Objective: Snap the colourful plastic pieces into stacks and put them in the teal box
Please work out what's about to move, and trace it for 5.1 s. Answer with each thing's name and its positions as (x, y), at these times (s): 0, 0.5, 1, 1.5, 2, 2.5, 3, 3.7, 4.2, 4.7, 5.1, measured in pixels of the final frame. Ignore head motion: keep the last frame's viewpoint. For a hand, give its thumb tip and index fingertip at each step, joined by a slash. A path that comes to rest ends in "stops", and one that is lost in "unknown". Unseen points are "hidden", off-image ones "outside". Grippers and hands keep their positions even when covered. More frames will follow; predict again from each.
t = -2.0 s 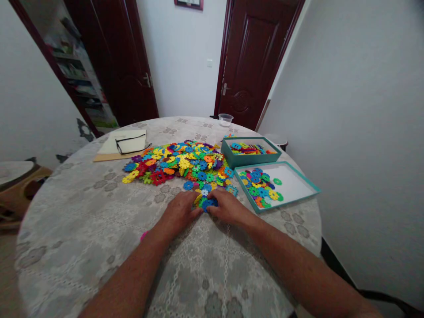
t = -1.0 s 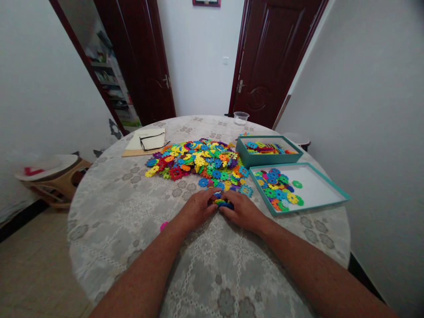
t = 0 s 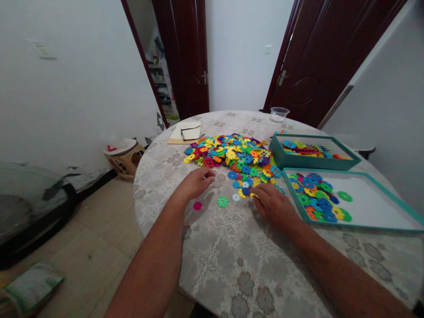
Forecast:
pink plastic disc: (197, 206) (203, 209) (225, 202) (227, 201) (234, 197) (240, 194) (243, 194) (242, 193) hidden hidden hidden
stack of mixed-colour discs: hidden hidden hidden hidden (247, 190) (247, 189) (248, 189) (246, 189) (245, 191) (244, 187) (273, 173)
left hand: (213, 178)/(214, 179) (200, 212)/(203, 209) (225, 204)/(224, 196) (224, 202)/(224, 196) (240, 194)/(240, 190) (241, 196)/(242, 189) (243, 196)/(247, 186) (242, 197)/(247, 182) (243, 197)/(247, 192) (239, 191)/(247, 178) (237, 183)/(242, 177)
right hand: (257, 198)/(249, 194) (248, 205)/(243, 205) (247, 204)/(242, 202) (239, 200)/(235, 195) (255, 202)/(254, 202) (254, 191)/(251, 186) (253, 192)/(254, 187) (251, 194)/(249, 192) (249, 196)/(247, 193) (245, 193)/(241, 189) (271, 179)/(267, 173)

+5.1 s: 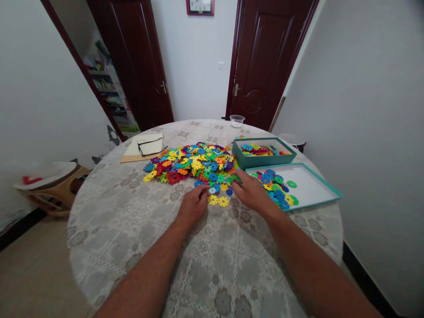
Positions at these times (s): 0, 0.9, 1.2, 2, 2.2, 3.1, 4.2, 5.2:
bunch of blue and orange gear pieces: (241, 188) (240, 177) (236, 181) (220, 194) (223, 202) (226, 205) (229, 209) (253, 156)
left hand: (205, 195)/(210, 188) (199, 192)/(202, 187) (200, 192)/(202, 189) (203, 195)/(205, 190) (209, 198)/(210, 190) (220, 211)/(219, 200) (220, 210)/(218, 199) (215, 210)/(217, 198)
right hand: (236, 184)/(231, 179) (239, 197)/(238, 189) (236, 185)/(238, 175) (222, 196)/(221, 184) (230, 189)/(228, 179) (231, 208)/(225, 196) (231, 213)/(229, 204) (250, 157)/(253, 159)

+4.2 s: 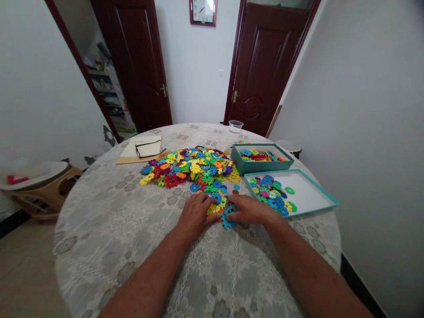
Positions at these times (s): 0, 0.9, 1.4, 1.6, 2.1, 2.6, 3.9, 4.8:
bunch of blue and orange gear pieces: (228, 215) (252, 161) hidden hidden hidden hidden hidden hidden
stack of yellow, green and blue discs: hidden (218, 202) (218, 202) (218, 202) (214, 202) (216, 204) (224, 213) (222, 212)
left hand: (219, 215)/(217, 204) (213, 215)/(215, 202) (208, 213)/(214, 202) (208, 212)/(214, 202) (209, 212)/(209, 202) (211, 213)/(214, 197) (218, 223)/(221, 212) (217, 222)/(216, 214)
right hand: (230, 219)/(228, 209) (250, 162)/(253, 164) unknown

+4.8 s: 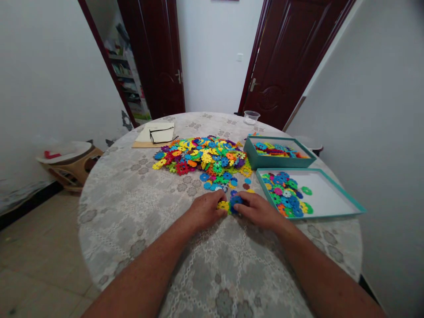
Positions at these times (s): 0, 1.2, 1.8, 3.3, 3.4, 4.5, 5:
stack of yellow, green and blue discs: (231, 204) (229, 203) (228, 201) (289, 186) stops
left hand: (224, 213)/(224, 205) (220, 213)/(223, 203) (222, 213)/(226, 196) (220, 210)/(221, 202) (220, 210)/(220, 202) (220, 208)/(216, 195) (219, 209)/(213, 194)
right hand: (236, 207)/(238, 210) (235, 197)/(237, 201) (232, 200)/(230, 202) (249, 194)/(245, 188) (248, 195)/(245, 191) (234, 198)/(233, 192) (235, 198)/(236, 196)

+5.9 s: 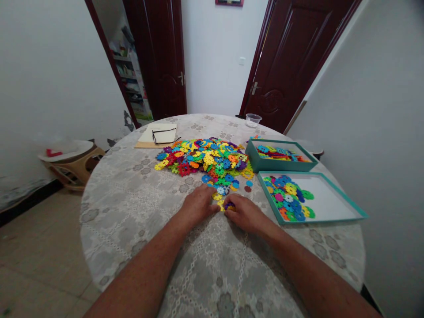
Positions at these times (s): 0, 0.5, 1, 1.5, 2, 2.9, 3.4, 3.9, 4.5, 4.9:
stack of purple and yellow discs: (229, 205) (229, 203) (227, 200) (233, 202) (277, 180) hidden hidden hidden hidden hidden
yellow plastic disc: (221, 206) (221, 205) (221, 203) (221, 206) (221, 209) (216, 195) (215, 195) hidden hidden hidden
left hand: (217, 207)/(217, 196) (218, 209)/(217, 204) (218, 208)/(217, 204) (221, 210)/(221, 205) (222, 213)/(221, 206) (216, 202)/(215, 181) (222, 199)/(216, 180) (221, 202)/(224, 191) stops
right hand: (229, 211)/(224, 207) (230, 210)/(224, 204) (230, 208)/(224, 201) (237, 206)/(231, 204) (276, 182)/(272, 177) (282, 178)/(279, 172) (228, 199)/(226, 186) (230, 202)/(231, 197) (246, 185)/(242, 191) (261, 174)/(257, 182)

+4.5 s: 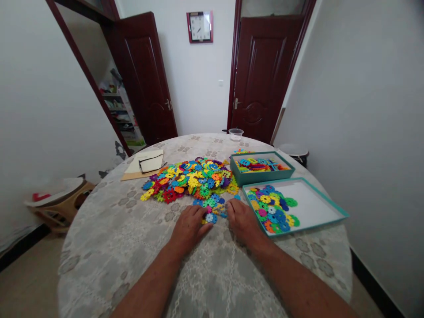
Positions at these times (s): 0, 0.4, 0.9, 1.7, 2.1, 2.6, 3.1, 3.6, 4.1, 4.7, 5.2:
small translucent grey piece: hidden (234, 198) (230, 170) hidden hidden hidden hidden hidden hidden hidden hidden
stack of green and magenta discs: hidden hidden hidden (207, 203) (207, 203) (207, 203) (207, 203) (209, 202) (207, 203) (205, 204) (234, 197)
left hand: (211, 224)/(210, 212) (209, 224)/(209, 212) (207, 224)/(208, 214) (207, 220)/(207, 213) (204, 219)/(206, 210) (205, 218)/(206, 212) (205, 218)/(207, 215) (206, 219)/(209, 215) (206, 219)/(208, 218) (203, 220)/(205, 215) (203, 217)/(205, 214)
right hand: (229, 204)/(227, 210) (238, 193)/(237, 200) (235, 167)/(237, 170) (219, 204)/(217, 202) (210, 219)/(212, 210) (217, 210)/(216, 209) (215, 203)/(214, 200) (217, 198)/(219, 199) (211, 203)/(214, 197) (206, 205)/(209, 206) (234, 200)/(235, 200)

